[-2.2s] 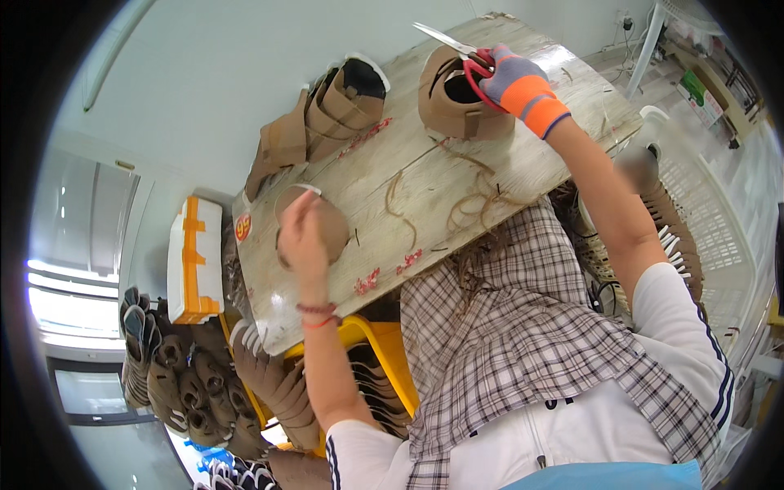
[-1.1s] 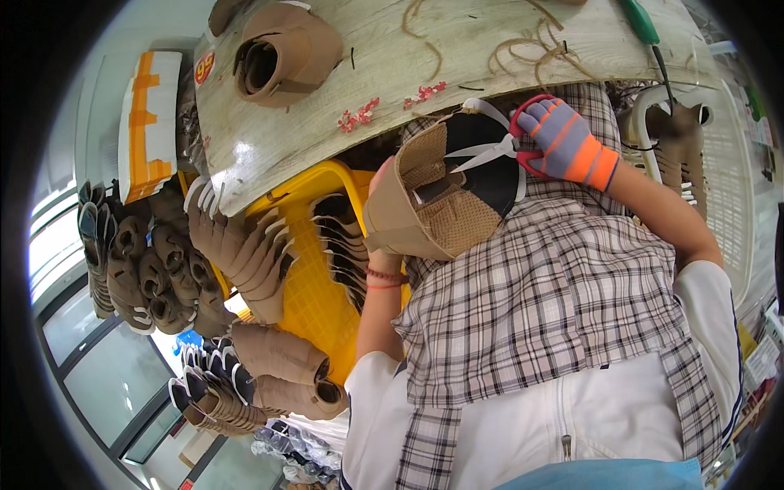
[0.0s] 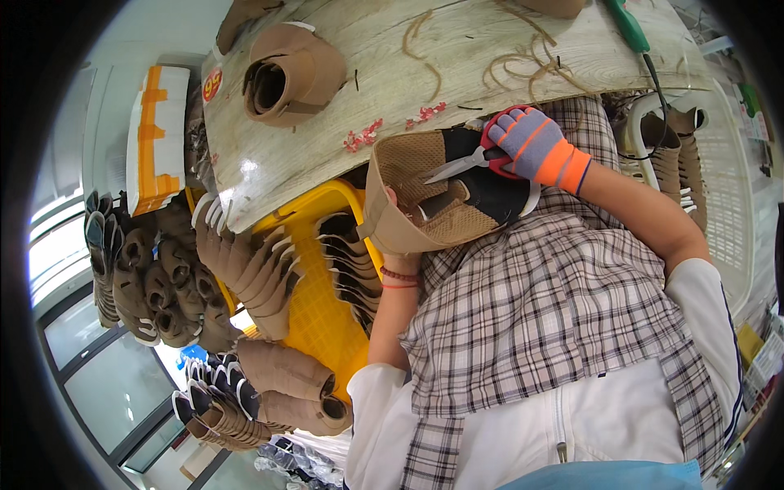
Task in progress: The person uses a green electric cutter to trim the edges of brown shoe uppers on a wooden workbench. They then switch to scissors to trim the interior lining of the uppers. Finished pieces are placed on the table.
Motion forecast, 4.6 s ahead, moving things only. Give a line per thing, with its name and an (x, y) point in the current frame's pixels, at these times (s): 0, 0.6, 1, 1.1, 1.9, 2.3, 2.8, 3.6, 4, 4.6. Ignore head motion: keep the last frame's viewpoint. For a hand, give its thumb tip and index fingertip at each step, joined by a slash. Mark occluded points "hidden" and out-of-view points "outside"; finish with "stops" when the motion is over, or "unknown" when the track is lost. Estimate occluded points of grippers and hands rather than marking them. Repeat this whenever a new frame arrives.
red-handled scissors: (479, 157) (489, 157) (445, 162) (446, 161) (488, 193) (480, 182) (481, 183) (456, 191) (448, 192) (471, 207)
brown shoe upper: (443, 187) (443, 189) (440, 194) (442, 196) (432, 195) (432, 197) (437, 199) (431, 202) stops
left hand: (384, 189)/(388, 169) (381, 190)/(386, 171) (382, 191)/(391, 170) (383, 191)/(391, 170) (378, 182)/(381, 170) (395, 184)/(394, 172) (392, 197)/(392, 177) (395, 183)/(393, 165) (391, 189)/(384, 168) (393, 244)/(396, 237)
right hand: (502, 160)/(498, 137) (507, 164)/(503, 141) (468, 158)/(464, 136) (467, 158)/(466, 136) (498, 178)/(525, 224) (497, 180)/(518, 206) (488, 187)/(522, 204) (455, 204)/(503, 209) (450, 206)/(489, 208) (493, 214)/(489, 190)

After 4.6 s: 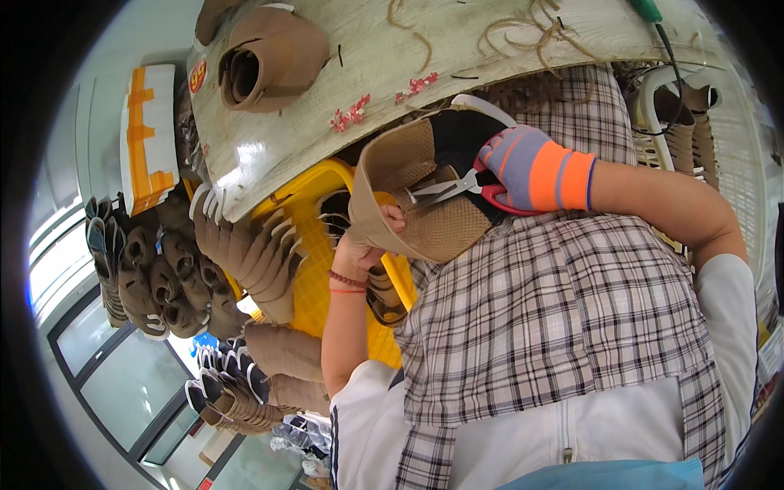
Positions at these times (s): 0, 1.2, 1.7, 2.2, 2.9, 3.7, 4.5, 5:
red-handled scissors: (470, 183) (494, 176) (499, 160) (495, 164) (458, 190) (531, 152) outside (215, 30)
brown shoe upper: (429, 184) (442, 183) (442, 181) (442, 182) (436, 181) (421, 211) (266, 42) (267, 51)
left hand: (390, 223)/(394, 216) (409, 228)/(408, 215) (415, 231)/(413, 212) (417, 230)/(415, 212) (416, 231)/(412, 213) (380, 223)/(374, 184) (222, 49)/(238, 16) outside
right hand: (495, 190)/(490, 164) (519, 180)/(511, 157) (522, 165)/(511, 140) (521, 175)/(516, 149) (481, 202)/(488, 173) (536, 199)/(545, 161) outside outside

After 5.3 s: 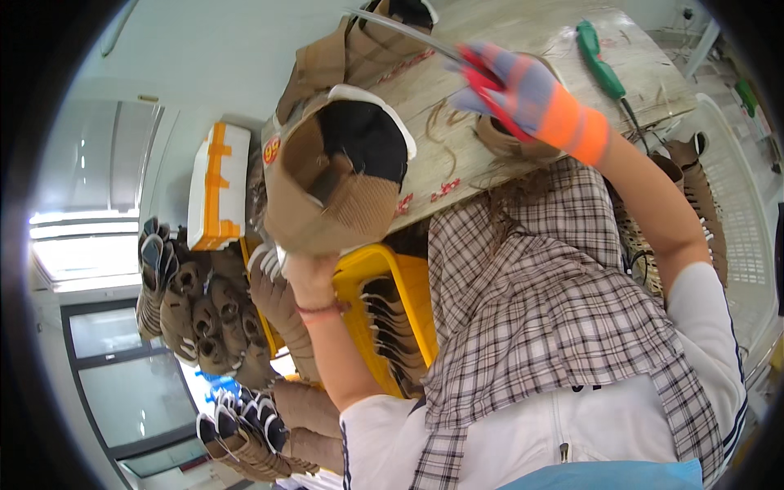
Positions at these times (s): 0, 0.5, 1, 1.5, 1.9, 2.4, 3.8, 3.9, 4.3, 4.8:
red-handled scissors: (463, 59) (517, 233) (506, 232) (510, 230) (510, 231) (485, 237) (501, 274) (502, 272) (476, 276) (505, 256)
brown shoe upper: (337, 171) (471, 267) (464, 263) (464, 265) (464, 267) (460, 270) stops
left hand: (312, 219)/(313, 200) (446, 302)/(445, 284) (427, 280)/(426, 271) (424, 277)/(427, 265) (424, 277)/(428, 264) (419, 276)/(434, 262) (442, 310)/(435, 298) stops
right hand: (458, 97)/(451, 68) (536, 237)/(526, 215) (527, 235)/(519, 216) (529, 236)/(524, 217) (528, 234)/(525, 216) (506, 239)/(497, 220) (524, 268)/(516, 254) (526, 267)/(518, 253) (500, 271)/(494, 255) (521, 264)/(514, 240)

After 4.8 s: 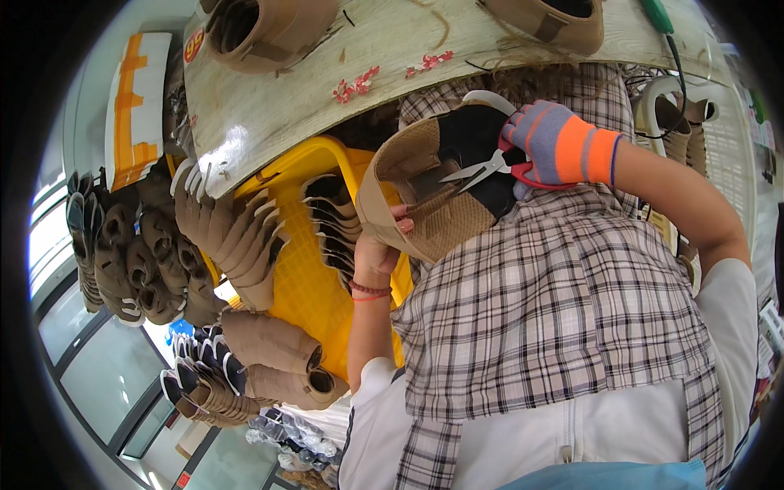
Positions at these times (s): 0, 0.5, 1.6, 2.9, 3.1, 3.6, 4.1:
red-handled scissors: (497, 162) (482, 171) (477, 173) (452, 153) (450, 159) (498, 158) (521, 178)
left hand: (406, 223)/(402, 208) (404, 222)/(401, 209) (400, 218)/(399, 206) (367, 169)/(367, 158) (366, 167)/(367, 158) (375, 185)/(378, 170) (411, 215)/(397, 188)
right hand: (519, 175)/(512, 143) (504, 203)/(510, 151) (492, 194)/(515, 170) (441, 168)/(506, 185) (441, 178)/(500, 186) (513, 192)/(538, 162) (547, 190)/(551, 171)

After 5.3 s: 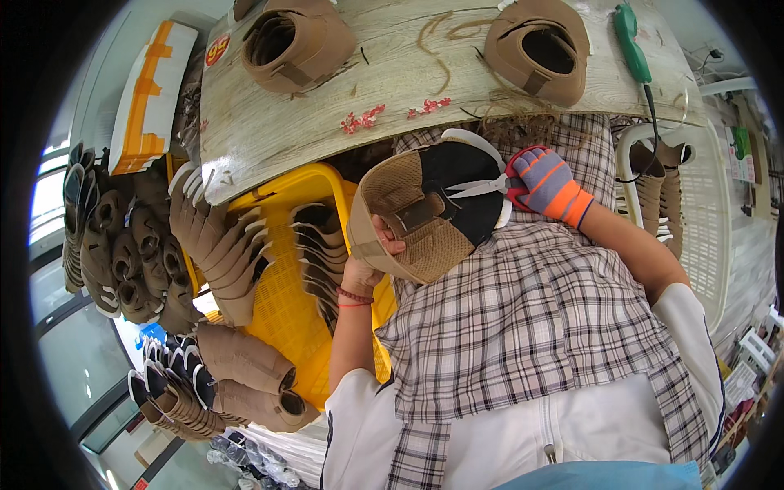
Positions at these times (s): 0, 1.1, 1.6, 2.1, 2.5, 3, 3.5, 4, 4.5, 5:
red-handled scissors: (500, 184) (495, 178) (492, 175) (493, 177) (505, 158) (484, 167) (524, 150) (585, 135) (488, 175) (485, 172)
brown shoe upper: (426, 208) (427, 208) (426, 209) (425, 208) (371, 234) (287, 39) stops
brown shoe upper: (537, 51) (537, 51) (537, 51) (537, 51) (537, 51) (537, 51) (537, 51) (414, 139) (428, 205) (429, 203)
left hand: (404, 247)/(397, 210) (405, 248)/(399, 207) (405, 249)/(398, 210) (405, 248)/(399, 209) (319, 237)/(326, 207) (267, 13)/(282, 5) (494, 33)/(528, 10) (350, 164)/(356, 147) (391, 200)/(380, 176) (373, 191)/(375, 173)
right hand: (511, 190)/(514, 168) (509, 182)/(509, 162) (506, 178)/(505, 158) (507, 180)/(508, 161) (515, 170)/(518, 153) (498, 178)/(501, 161) (515, 171)/(523, 156) (568, 159)/(576, 132) (503, 182)/(504, 161) (499, 179)/(498, 160)

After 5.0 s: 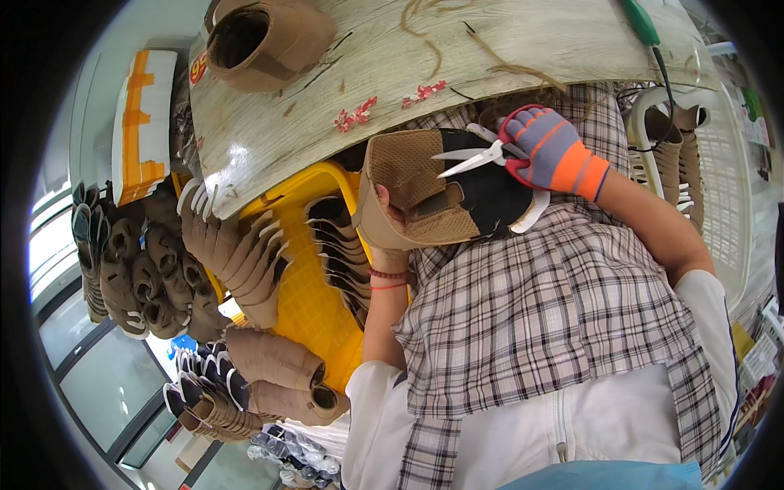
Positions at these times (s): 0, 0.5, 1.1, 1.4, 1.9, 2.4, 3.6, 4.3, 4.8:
red-handled scissors: (495, 152) (461, 160) (447, 162) (477, 134) (460, 201) (456, 196) (481, 200) (466, 198) (463, 202)
brown shoe upper: (441, 187) (441, 190) (441, 193) (429, 189) (427, 197) (429, 195) (433, 196) stops
left hand: (380, 185)/(381, 165) (380, 185)/(385, 162) (379, 188)/(383, 166) (364, 196)/(372, 176) (404, 243)/(399, 227) (403, 242)/(400, 226) (408, 246)/(408, 224) stops
right hand: (511, 159)/(507, 139) (491, 162)/(482, 139) (480, 162)/(469, 138) (495, 148)/(494, 125) (492, 199)/(484, 177) (488, 189)/(481, 171) (509, 203)/(501, 180) (489, 220)/(493, 173) (487, 212)/(497, 186)

